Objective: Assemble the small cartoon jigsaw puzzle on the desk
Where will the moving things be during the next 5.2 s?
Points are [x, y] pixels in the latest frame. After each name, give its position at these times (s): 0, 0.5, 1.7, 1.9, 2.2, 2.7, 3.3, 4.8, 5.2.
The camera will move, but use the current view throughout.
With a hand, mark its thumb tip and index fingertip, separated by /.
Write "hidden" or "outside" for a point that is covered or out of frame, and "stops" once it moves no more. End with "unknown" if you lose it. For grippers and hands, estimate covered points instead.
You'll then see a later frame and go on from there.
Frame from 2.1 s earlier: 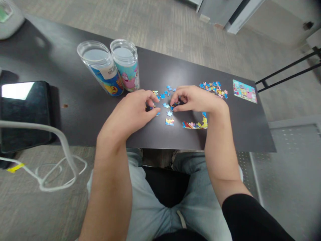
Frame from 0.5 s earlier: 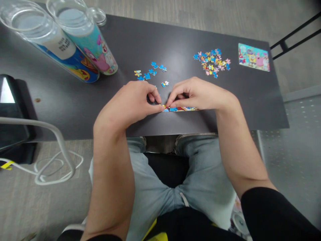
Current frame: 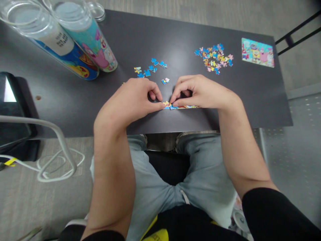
yellow edge puzzle piece: hidden hidden [126, 90] [131, 91] [147, 87] [162, 102] stops
left hand: [165, 104]/[160, 105] [166, 104]/[161, 103] [132, 96]/[126, 90] [137, 92]/[129, 88] [149, 93]/[143, 86] [160, 109]/[156, 97] [160, 109]/[154, 99] [136, 88]/[133, 87] [135, 88]/[133, 87]
right hand: [169, 111]/[172, 106] [170, 108]/[173, 103] [146, 90]/[153, 82] [136, 92]/[147, 81] [141, 96]/[148, 85] [156, 106]/[161, 100] [158, 104]/[163, 100] [141, 74]/[136, 76] [139, 71]/[139, 69]

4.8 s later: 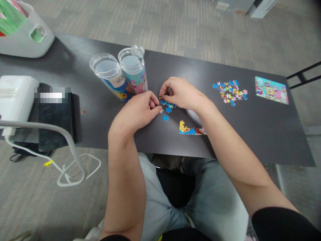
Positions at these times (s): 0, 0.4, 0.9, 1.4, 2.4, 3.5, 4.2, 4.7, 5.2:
pale blue and pink puzzle piece: hidden hidden hidden hidden [177, 103] [177, 103] [184, 104] [183, 103] [182, 101]
pale green and yellow puzzle piece: [161, 96] [166, 95] [165, 96] [165, 96] [183, 119] stops
left hand: [160, 109]/[158, 108] [159, 109]/[158, 108] [161, 111]/[159, 110] [160, 112]/[159, 111] [179, 126]/[172, 106] [166, 118]/[159, 108] [166, 110]/[161, 107] [166, 111]/[163, 106] [174, 108]/[181, 104]
right hand: [165, 97]/[160, 98] [164, 95]/[164, 94] [165, 100]/[167, 97] [168, 99]/[166, 98] [182, 122]/[181, 119] [179, 111]/[181, 104] [184, 106]/[189, 104] [184, 104]/[183, 100] [190, 98]/[183, 96]

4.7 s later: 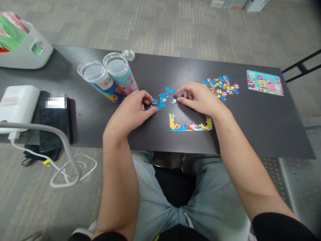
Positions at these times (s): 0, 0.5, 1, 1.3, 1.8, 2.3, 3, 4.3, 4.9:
dark blue puzzle piece: [174, 91] [177, 94] [180, 93] [181, 92] [180, 93] hidden hidden hidden hidden
blue and turquoise edge puzzle piece: hidden hidden [164, 99] [164, 99] [164, 99] [163, 100] [172, 103] [172, 109] [171, 110]
left hand: [156, 110]/[154, 106] [165, 107]/[173, 103] [157, 111]/[158, 97] [152, 110]/[152, 104] [150, 110]/[152, 107] [156, 110]/[153, 104] [158, 110]/[154, 104] [167, 115]/[158, 98] [168, 118]/[163, 97]
right hand: [175, 102]/[174, 98] [181, 96]/[175, 94] [181, 97]/[177, 94] [182, 97]/[179, 93] [182, 98]/[178, 94] [170, 105]/[163, 102] [170, 106]/[175, 104] [170, 113]/[173, 107] [170, 114]/[171, 107]

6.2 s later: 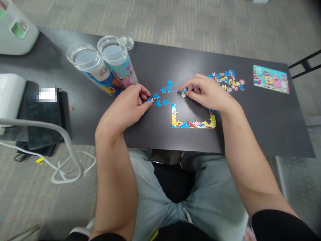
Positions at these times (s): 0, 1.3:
left hand: [156, 104]/[151, 101] [163, 104]/[164, 100]
right hand: [182, 97]/[180, 94] [182, 90]/[184, 87]

